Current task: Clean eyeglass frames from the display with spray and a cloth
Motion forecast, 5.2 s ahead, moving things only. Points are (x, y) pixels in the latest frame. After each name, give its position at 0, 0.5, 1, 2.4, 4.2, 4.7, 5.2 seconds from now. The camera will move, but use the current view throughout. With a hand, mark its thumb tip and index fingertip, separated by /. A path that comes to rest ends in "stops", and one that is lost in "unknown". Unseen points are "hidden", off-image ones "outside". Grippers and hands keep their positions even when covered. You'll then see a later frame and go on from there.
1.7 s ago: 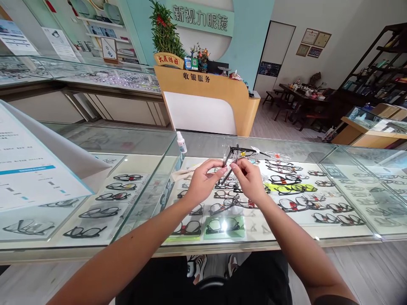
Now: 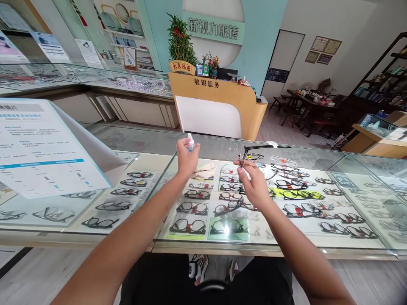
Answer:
black-framed eyeglasses: (243, 163) (256, 156) (263, 123) (245, 126) stops
small white spray bottle: (190, 143) (188, 138) (212, 120) (222, 134) hidden (198, 142) (198, 142)
left hand: (199, 145)/(191, 141) (197, 141)/(193, 139) (198, 82)/(213, 129) (226, 116)/(217, 145) (206, 153)/(201, 147) (214, 149)/(212, 146) unknown
right hand: (239, 169)/(232, 169) (256, 158)/(243, 158) (263, 121)/(246, 130) (245, 120)/(233, 129) (250, 114)/(237, 125) (249, 113)/(236, 127) (249, 113)/(235, 128)

